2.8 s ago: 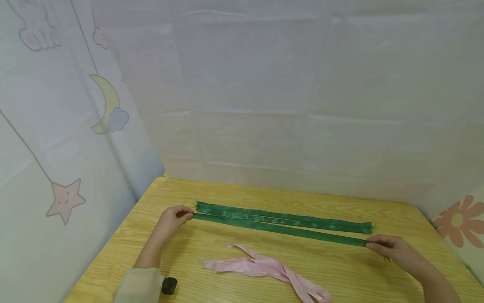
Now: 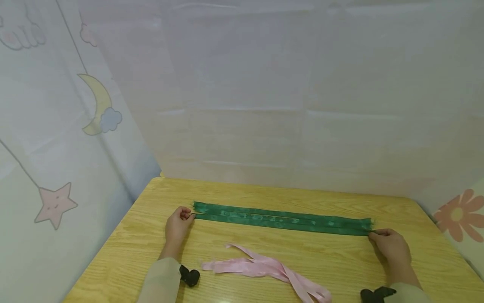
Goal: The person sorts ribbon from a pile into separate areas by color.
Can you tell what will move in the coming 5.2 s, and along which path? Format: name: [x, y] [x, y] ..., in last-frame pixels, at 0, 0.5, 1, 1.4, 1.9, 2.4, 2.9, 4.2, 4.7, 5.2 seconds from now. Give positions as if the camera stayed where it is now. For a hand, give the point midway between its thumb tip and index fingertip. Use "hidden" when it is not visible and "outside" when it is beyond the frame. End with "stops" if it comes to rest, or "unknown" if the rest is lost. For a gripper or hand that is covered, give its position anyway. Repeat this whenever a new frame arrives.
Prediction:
pink ribbon: [285, 270] [285, 270] [285, 270] [285, 270] [290, 273] [292, 267] [292, 257] [296, 254] [290, 250] [286, 244]
left hand: [196, 215] [196, 214] [198, 200] [254, 243] [260, 252] [263, 254] [285, 256] [249, 248] [224, 239] [208, 230]
right hand: [380, 235] [389, 231] unknown

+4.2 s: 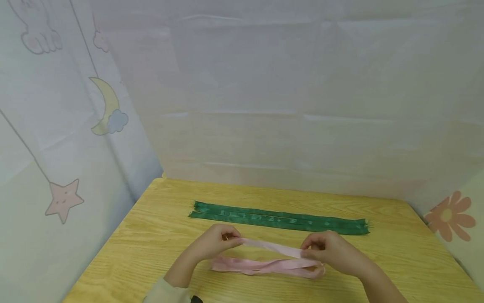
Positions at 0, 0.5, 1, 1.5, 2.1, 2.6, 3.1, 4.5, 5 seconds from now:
pink ribbon: [293, 252] [288, 248] [283, 242] [286, 242] [286, 245] [284, 241] stops
left hand: [248, 244] [225, 236] [209, 226] [210, 227] [204, 226] [197, 225] stops
right hand: [306, 254] [316, 252] [335, 255] [342, 255] [352, 265] [370, 253] unknown

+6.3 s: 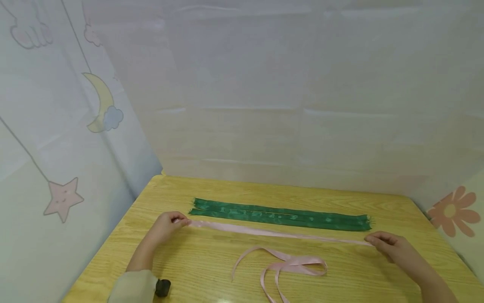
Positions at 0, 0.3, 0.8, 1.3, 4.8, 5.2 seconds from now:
left hand: [194, 223] [191, 223] [189, 219] [184, 219] [201, 202] [252, 231]

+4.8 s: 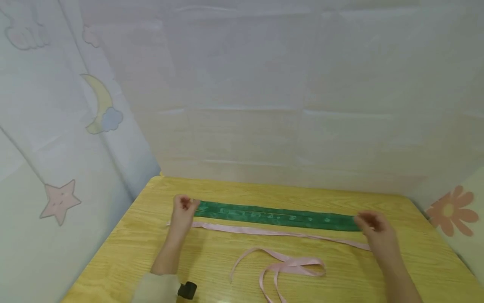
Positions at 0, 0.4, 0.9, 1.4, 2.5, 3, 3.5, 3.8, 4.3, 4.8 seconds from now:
pink ribbon: [291, 263] [291, 263] [290, 256] [288, 246] [274, 226] [280, 228] [282, 228] [280, 232] [280, 239] [279, 240]
left hand: [199, 203] [250, 231] [284, 251] [284, 247] [217, 214] [204, 217] [193, 218] [188, 222] [189, 229] [190, 230]
right hand: [347, 224] [316, 262] [303, 257] [301, 251] [356, 243] [378, 245] [383, 239] [383, 245] [379, 249] [377, 246]

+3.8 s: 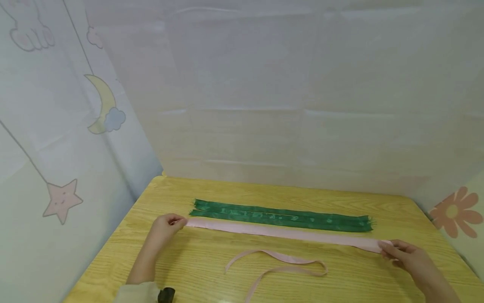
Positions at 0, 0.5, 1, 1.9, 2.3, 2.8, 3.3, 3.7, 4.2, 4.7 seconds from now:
pink ribbon: [318, 274] [318, 274] [318, 274] [318, 274] [318, 274] [318, 274] [318, 274] [318, 274] [296, 270] [285, 269]
left hand: [191, 222] [191, 229] [192, 230] [193, 230] [193, 230] [193, 230] [195, 217] [240, 259] [259, 262] [267, 263]
right hand: [385, 246] [382, 250] [379, 247] [378, 246] [378, 245] [378, 244] [396, 230] [348, 224] [288, 244] [275, 254]

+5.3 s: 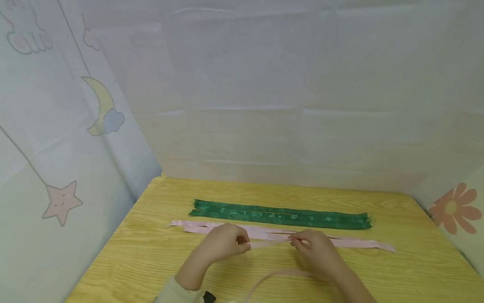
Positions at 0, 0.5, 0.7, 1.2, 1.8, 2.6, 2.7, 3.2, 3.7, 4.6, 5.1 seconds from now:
pink ribbon: [296, 243] [302, 240] [298, 240] [289, 236] [286, 236] [285, 235] [285, 235] [284, 235] [282, 233] [282, 240] [282, 243]
left hand: [255, 250] [234, 244] [227, 242] [210, 234] [196, 227] [185, 224] [185, 225] [182, 223] [180, 224] [183, 227] [183, 226]
right hand: [294, 243] [315, 245] [324, 243] [351, 240] [375, 243] [388, 248] [389, 249] [394, 248] [394, 243] [388, 245] [384, 244]

